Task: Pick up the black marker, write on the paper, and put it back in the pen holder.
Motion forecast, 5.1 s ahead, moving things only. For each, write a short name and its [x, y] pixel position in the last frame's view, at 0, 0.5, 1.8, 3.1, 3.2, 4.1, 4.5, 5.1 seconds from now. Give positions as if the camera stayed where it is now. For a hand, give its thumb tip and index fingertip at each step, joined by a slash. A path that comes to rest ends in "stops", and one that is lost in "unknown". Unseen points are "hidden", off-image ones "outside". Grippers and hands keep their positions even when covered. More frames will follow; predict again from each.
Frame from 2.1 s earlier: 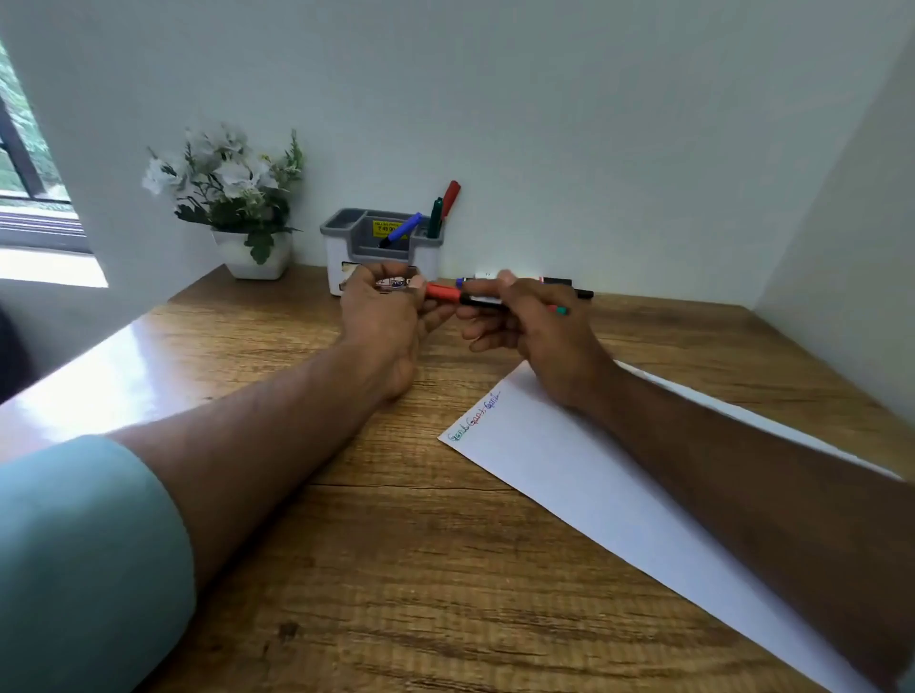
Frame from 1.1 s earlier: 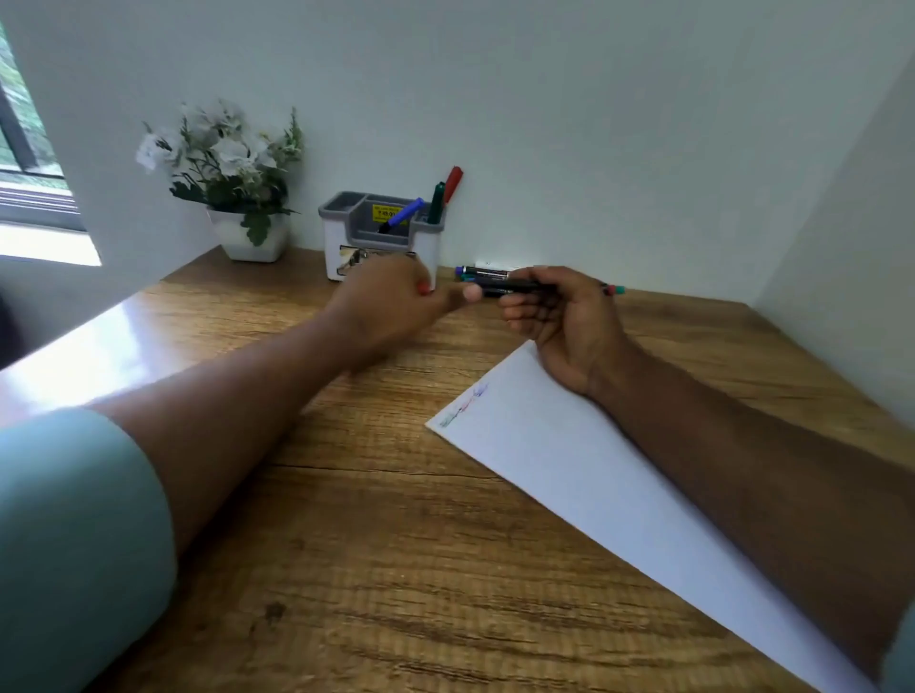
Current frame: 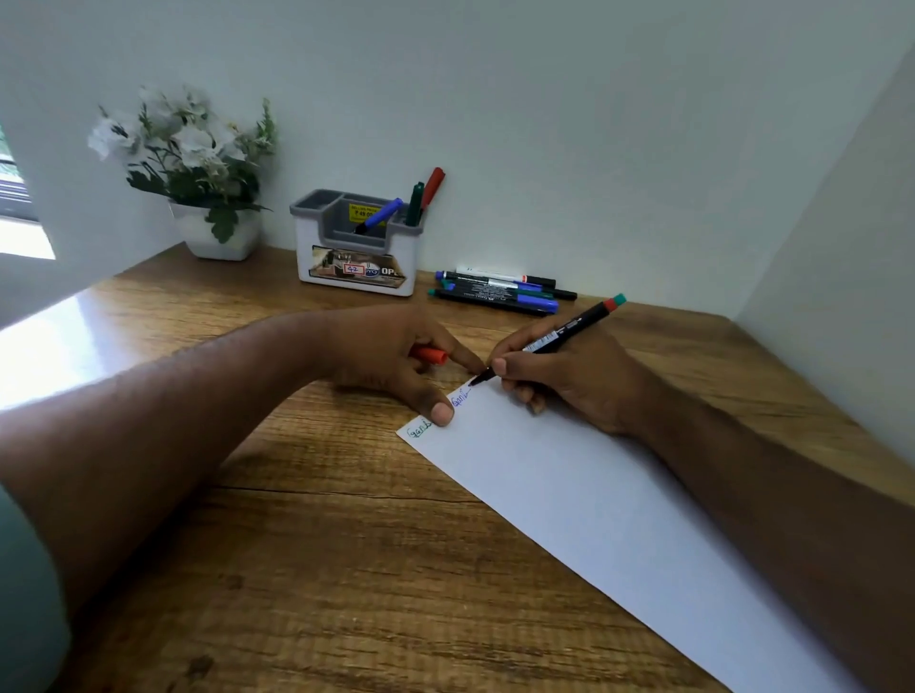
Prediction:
red marker: [549, 340] [554, 339] [558, 332] [573, 302] [564, 305] [542, 310] [505, 243] [442, 136]
red marker cap: [429, 354] [430, 355] [431, 352] hidden hidden hidden [498, 197] [457, 86]
left hand: [462, 413]/[504, 363] [460, 412]/[498, 363] [461, 413]/[494, 351] [454, 315]/[459, 328] [459, 312]/[476, 317] [487, 307]/[492, 325] [396, 263]/[403, 262] [424, 287]/[426, 284]
right hand: [492, 366]/[492, 367] [497, 364]/[496, 367] [502, 359]/[504, 361] [513, 316]/[529, 309] [518, 308]/[519, 301] [487, 316]/[497, 311] [488, 302]/[482, 216] [435, 156]/[471, 83]

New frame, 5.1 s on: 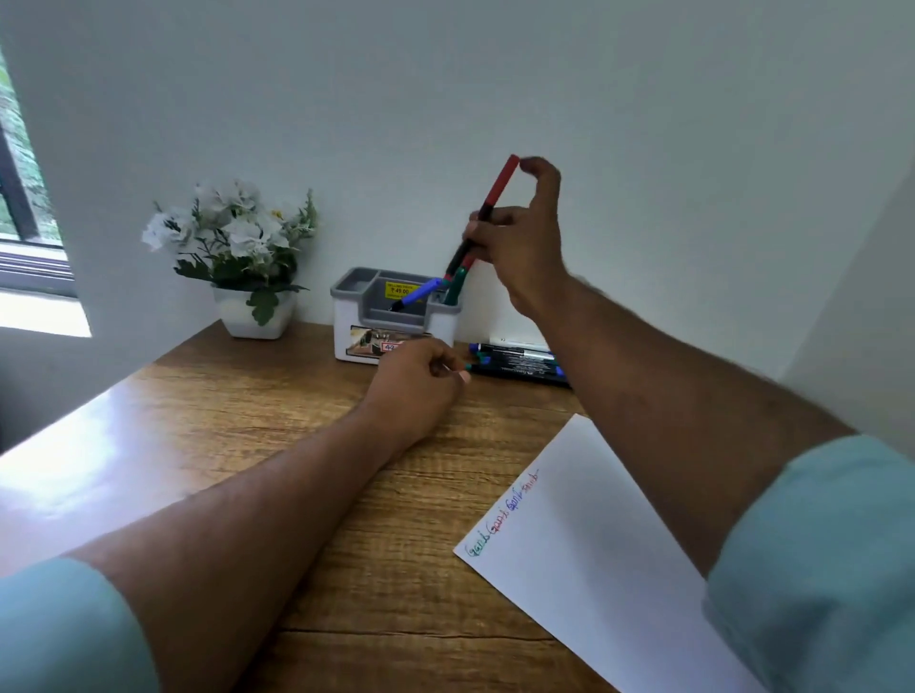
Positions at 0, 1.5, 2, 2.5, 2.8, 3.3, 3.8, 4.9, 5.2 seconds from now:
red marker: [480, 219] [465, 267] stops
red marker cap: [503, 179] [469, 260] stops
black marker: [518, 376] [582, 407] [654, 384] [634, 402] [633, 405] [626, 412] [630, 407] [636, 402] [637, 400]
black marker cap: hidden [507, 413] [492, 402] [492, 431] stops
left hand: [467, 369]/[468, 364] [544, 427]/[539, 411] [490, 397]/[519, 408] [543, 486]/[551, 444] [530, 481]/[545, 449] [526, 476]/[565, 452] [527, 476]/[561, 460] stops
right hand: [475, 239]/[510, 172] [569, 403]/[556, 407] [626, 375]/[607, 375] [579, 417]/[581, 425] [580, 425]/[579, 431] [574, 433]/[575, 441] [577, 431]/[579, 439] [580, 426]/[583, 433] [584, 421]/[585, 429]

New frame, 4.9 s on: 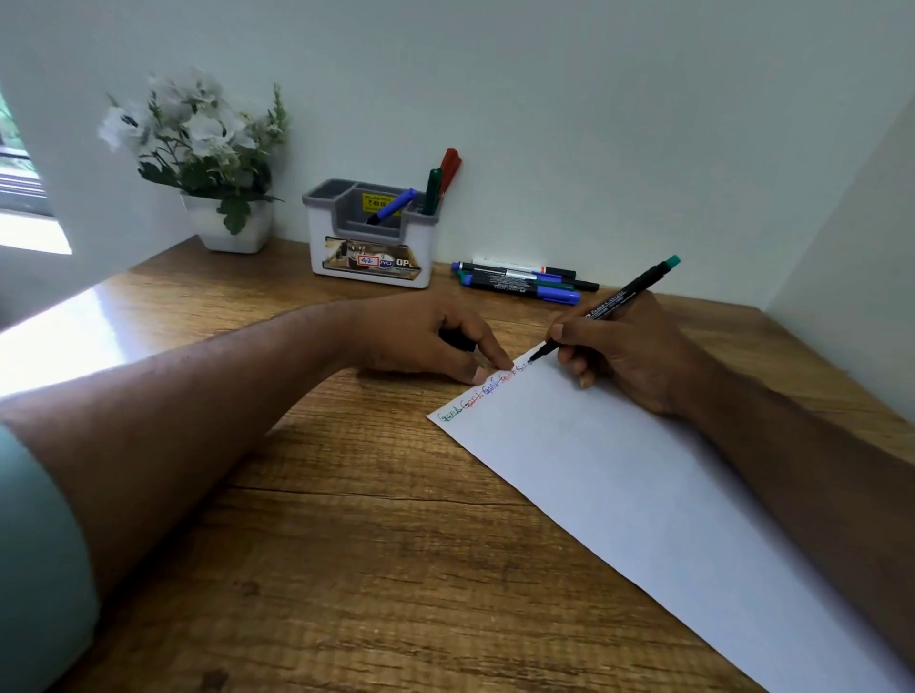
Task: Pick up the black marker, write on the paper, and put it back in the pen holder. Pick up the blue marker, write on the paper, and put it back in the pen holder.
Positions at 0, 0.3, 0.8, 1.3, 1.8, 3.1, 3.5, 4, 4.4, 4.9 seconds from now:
black marker: [605, 309] [607, 309] [615, 303] [604, 291] [567, 301] [316, 169] [330, 179] stops
black marker cap: [457, 339] [456, 340] [456, 338] [462, 296] [495, 318] [313, 155] [330, 166] stops
blue marker: [520, 287] [520, 287] [520, 287] [520, 287] hidden hidden hidden hidden [519, 292] [514, 309]
left hand: [490, 374]/[521, 364] [488, 375]/[521, 366] [495, 362]/[520, 361] [502, 303]/[518, 299] [493, 233]/[522, 258] [325, 239]/[323, 211] [356, 215]/[350, 225] [508, 306]/[518, 305] [500, 303]/[513, 300] [484, 306]/[504, 299]
right hand: [549, 334]/[551, 339] [554, 329]/[554, 338] [556, 319]/[557, 324] [548, 300]/[558, 291] [502, 322]/[504, 301] [322, 174]/[295, 129] [376, 178]/[364, 154] [537, 295]/[536, 290] [546, 289]/[536, 278] [533, 295]/[514, 292]

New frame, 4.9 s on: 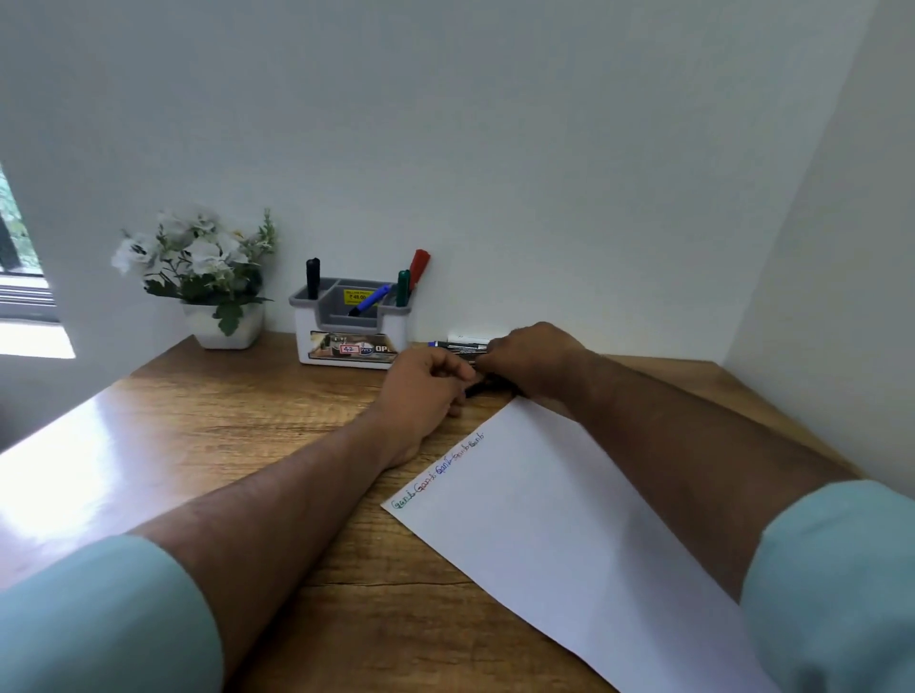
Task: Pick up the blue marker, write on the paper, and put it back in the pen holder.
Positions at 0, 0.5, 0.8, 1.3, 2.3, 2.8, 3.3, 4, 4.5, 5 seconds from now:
blue marker: [486, 383] [529, 330] [536, 359] [569, 357] [540, 374] [537, 377] [537, 378] [541, 370] stops
blue marker cap: hidden [474, 361] [482, 377] [439, 378] [429, 431] stops
left hand: [455, 386]/[472, 378] [498, 357]/[492, 325] [497, 373]/[506, 381] [444, 371]/[437, 403] [471, 460]/[479, 442] stops
right hand: [502, 369]/[485, 367] [495, 345]/[504, 343] [502, 362]/[505, 370] [530, 350]/[521, 359] [502, 401]/[500, 408] [498, 407]/[498, 412] [499, 405]/[497, 411] [503, 401]/[503, 408] stops

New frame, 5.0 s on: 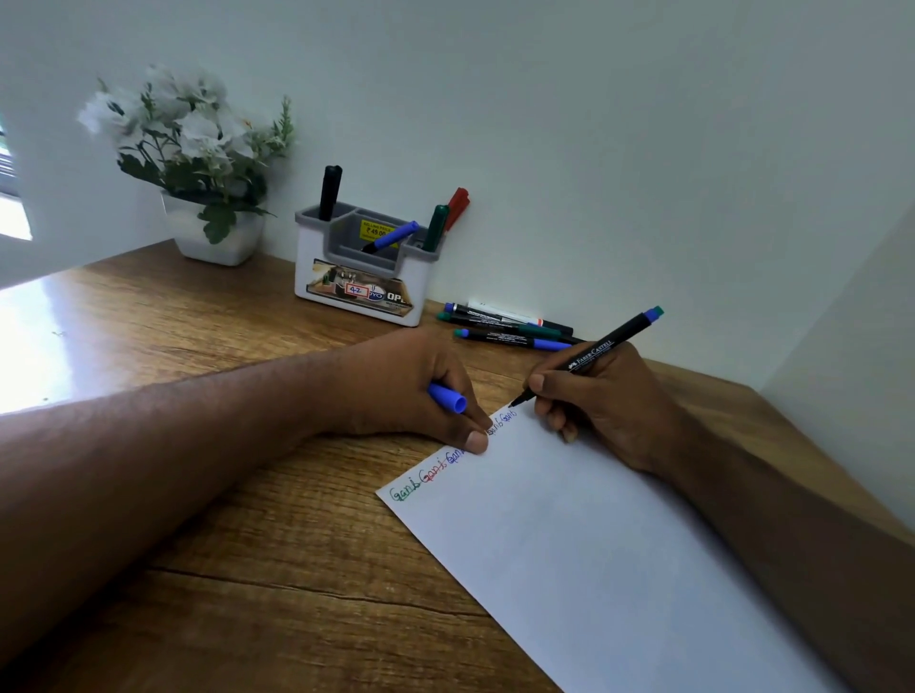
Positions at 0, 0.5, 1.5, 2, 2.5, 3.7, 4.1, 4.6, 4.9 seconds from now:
blue marker: [588, 356] [611, 345] [576, 335] [523, 339] [517, 165] [376, 228] stops
blue marker cap: [448, 399] [447, 397] [469, 341] [459, 353] [548, 99] [372, 216] [376, 224] stops
blue marker: [513, 339] [513, 339] [513, 339] [513, 339] [513, 339] [513, 339] [513, 339] [503, 340] [506, 282]
blue marker cap: [552, 346] [552, 346] [552, 346] [552, 346] [552, 346] [552, 346] [552, 346] [527, 337] [507, 330]
left hand: [494, 446]/[493, 430] [498, 449]/[497, 429] [467, 343]/[490, 336] [464, 358]/[451, 333] [379, 261]/[374, 253] [349, 267]/[352, 255] [381, 282]/[396, 271] [421, 319]/[439, 313] [465, 328]/[467, 293]
right hand: [530, 381]/[531, 388] [547, 357]/[546, 365] [537, 341]/[538, 329] [467, 359]/[466, 340] [504, 250]/[449, 167] [363, 217]/[346, 201] [477, 200]/[471, 194] [529, 338]/[515, 323] [500, 295]/[502, 292]

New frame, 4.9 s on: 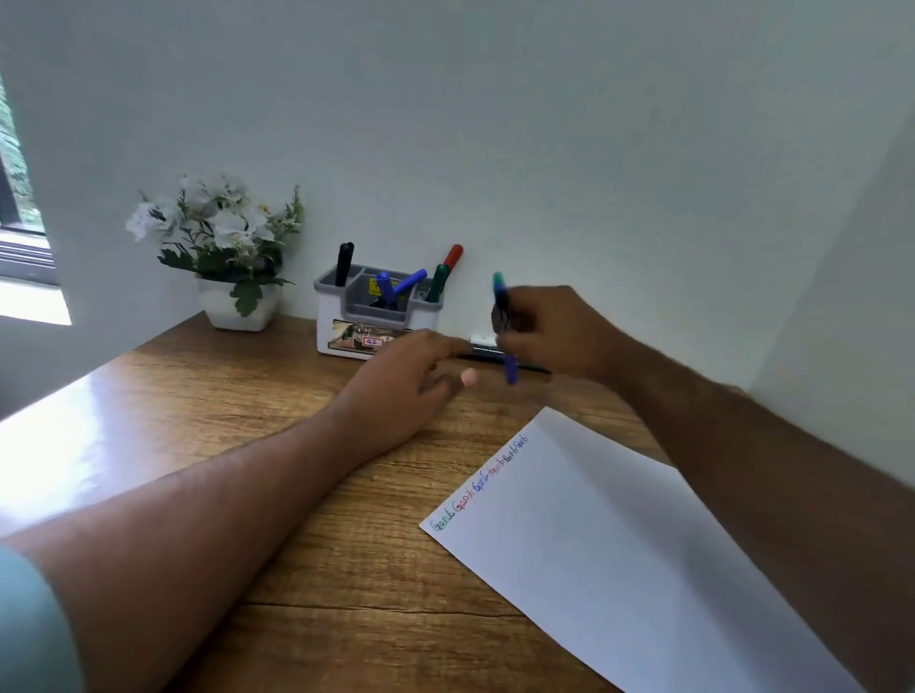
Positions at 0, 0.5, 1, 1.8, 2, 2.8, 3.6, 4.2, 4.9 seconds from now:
blue marker: [505, 329] [518, 360] [605, 338] [602, 391] stops
blue marker cap: [510, 367] [463, 410] [473, 394] [482, 433] stops
left hand: [474, 371]/[472, 339] [492, 380]/[494, 369] [471, 369]/[494, 387] [528, 467]/[517, 446] [530, 466]/[518, 445] [528, 465]/[514, 446] stops
right hand: [500, 337]/[502, 334] [511, 348]/[509, 352] [580, 327]/[583, 337] [559, 407]/[557, 408] stops

